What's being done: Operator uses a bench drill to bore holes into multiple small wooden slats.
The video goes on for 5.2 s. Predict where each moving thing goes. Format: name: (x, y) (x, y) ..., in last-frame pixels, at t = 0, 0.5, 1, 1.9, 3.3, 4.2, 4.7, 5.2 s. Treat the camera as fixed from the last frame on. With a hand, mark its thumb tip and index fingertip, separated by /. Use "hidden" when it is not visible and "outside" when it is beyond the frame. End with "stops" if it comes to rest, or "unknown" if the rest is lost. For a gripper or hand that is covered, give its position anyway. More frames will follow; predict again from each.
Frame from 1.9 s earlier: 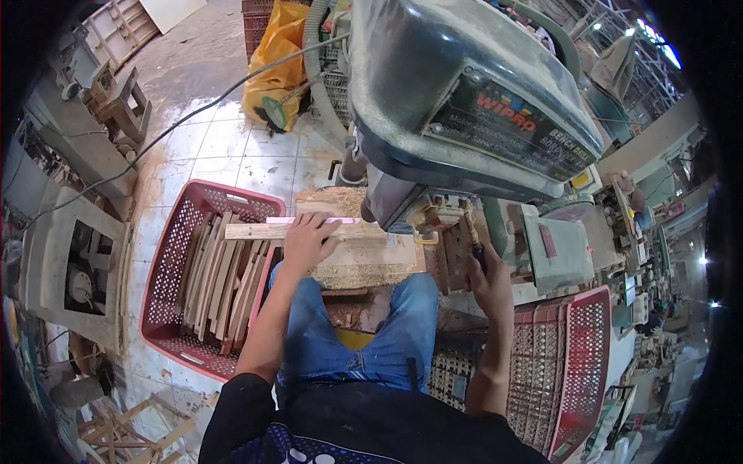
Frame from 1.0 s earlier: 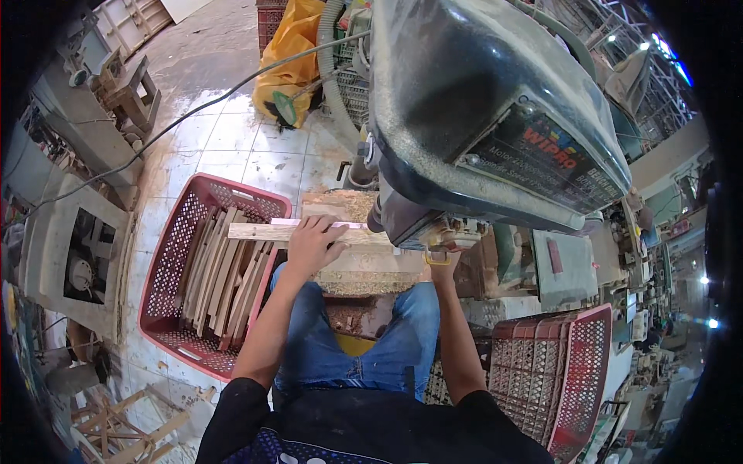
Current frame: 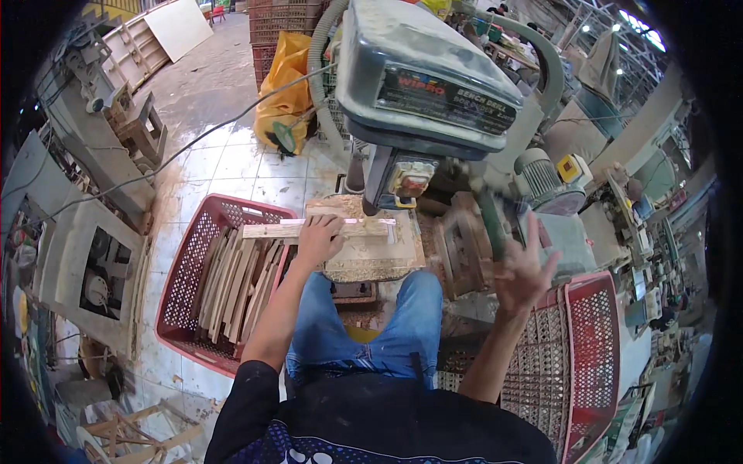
pale wooden slat: (315, 230) (304, 257) (300, 228) (310, 233) (316, 233) (317, 233) (316, 231) (366, 283)
drill feed handle with black grip: (497, 197) hidden hidden hidden (475, 217) (438, 227) hidden hidden
left hand: (342, 238)/(342, 223) (343, 258)/(348, 242) (331, 243)/(335, 225) (346, 240)/(345, 224) (358, 239)/(355, 224) (356, 240)/(354, 225) (354, 238)/(353, 224) (402, 284)/(405, 271)
right hand: (541, 241)/(513, 214) (461, 282)/(445, 276) (443, 286)/(431, 282) (445, 287)/(431, 281) (484, 217)/(486, 214) (429, 223)/(435, 228) (568, 241)/(530, 204) (369, 311)/(368, 299)

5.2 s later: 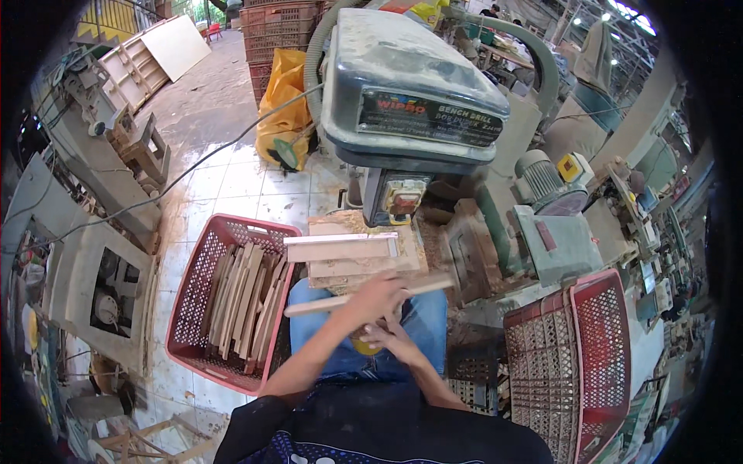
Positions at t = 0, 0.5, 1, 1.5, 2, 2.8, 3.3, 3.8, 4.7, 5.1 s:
pale wooden slat: (369, 297) (617, 301) hidden hidden hidden hidden hidden hidden hidden hidden
pale wooden slat: hidden hidden hidden hidden hidden (253, 287) (290, 250) (320, 249) stops
left hand: (405, 296)/(408, 283) (367, 304)/(369, 290) (258, 327)/(260, 327) (269, 321)/(268, 321) (269, 325)/(266, 322) (272, 280)/(265, 264) (315, 257)/(319, 248) (348, 254)/(347, 239) stops
right hand: (374, 324)/(373, 312) (608, 309)/(612, 298) (458, 319)/(451, 322) (454, 309)/(453, 322) (455, 304)/(459, 319) (449, 303)/(448, 313) (447, 303)/(444, 313) (452, 293)/(447, 305) (495, 117)/(490, 107) (473, 240)/(474, 237)

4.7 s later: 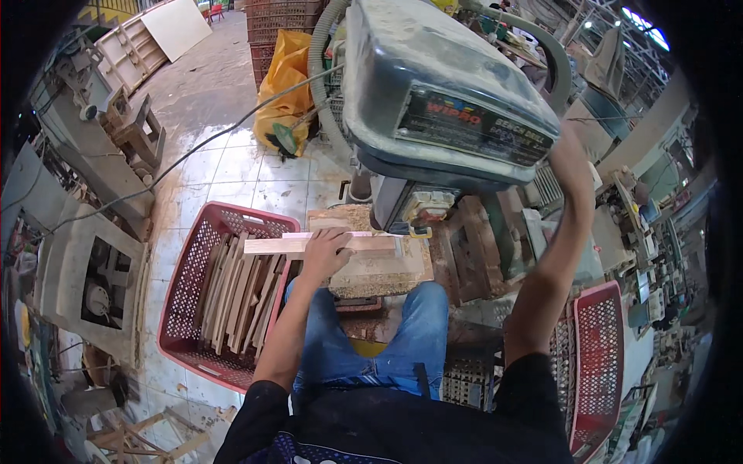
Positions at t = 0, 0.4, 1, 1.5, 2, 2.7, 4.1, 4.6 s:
pale wooden slat: (319, 245) (320, 245) (317, 247) (316, 248) (325, 249) (323, 243) (322, 288) (299, 259)
drill feed handle with black grip: hidden (483, 241) (451, 249) (432, 242) (429, 239) hidden hidden hidden
left hand: (350, 253)/(348, 235) (353, 253)/(351, 237) (350, 255)/(350, 238) (350, 255)/(350, 238) (354, 252)/(355, 236) (350, 253)/(349, 237) (344, 290)/(345, 267) (338, 265)/(339, 248)
right hand: (525, 124)/(519, 113) (488, 250)/(488, 246) (443, 243)/(446, 248) (430, 225)/(430, 226) (431, 204)/(430, 200) (562, 270)/(536, 238) (450, 302)/(444, 302) (451, 302)/(444, 301)

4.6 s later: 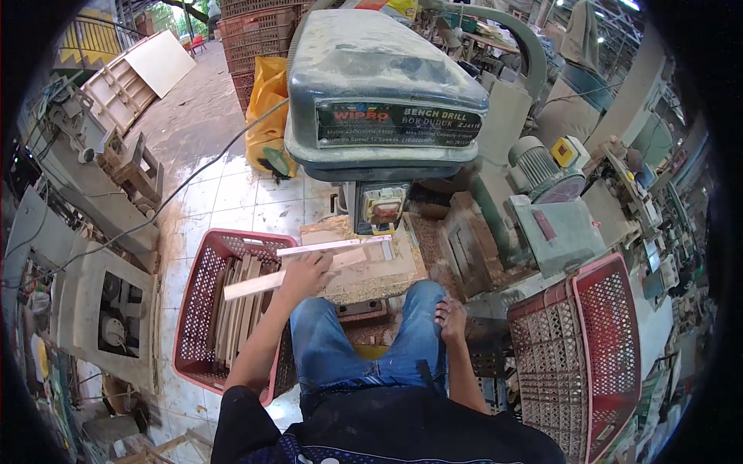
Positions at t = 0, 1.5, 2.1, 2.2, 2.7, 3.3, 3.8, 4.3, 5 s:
pale wooden slat: (295, 274) (318, 255) (314, 259) (314, 258) (315, 258) (315, 255) (315, 254) (301, 282) (291, 324)
drill feed handle with black grip: hidden hidden (463, 232) (466, 233) (442, 242) (430, 229) (489, 189) hidden hidden
left hand: (332, 275)/(332, 259) (354, 260)/(350, 245) (356, 261)/(352, 245) (356, 261)/(352, 245) (353, 260)/(352, 245) (354, 259)/(354, 244) (353, 258)/(352, 242) (298, 286)/(298, 266) (246, 309)/(201, 317)
right hand: (451, 299)/(444, 298) (441, 57)/(439, 62) (462, 236)/(467, 235) (462, 238)/(469, 238) (432, 241)/(442, 240) (424, 234)/(432, 236) (552, 221)/(518, 188) (393, 318)/(386, 307) (360, 342)/(360, 319)

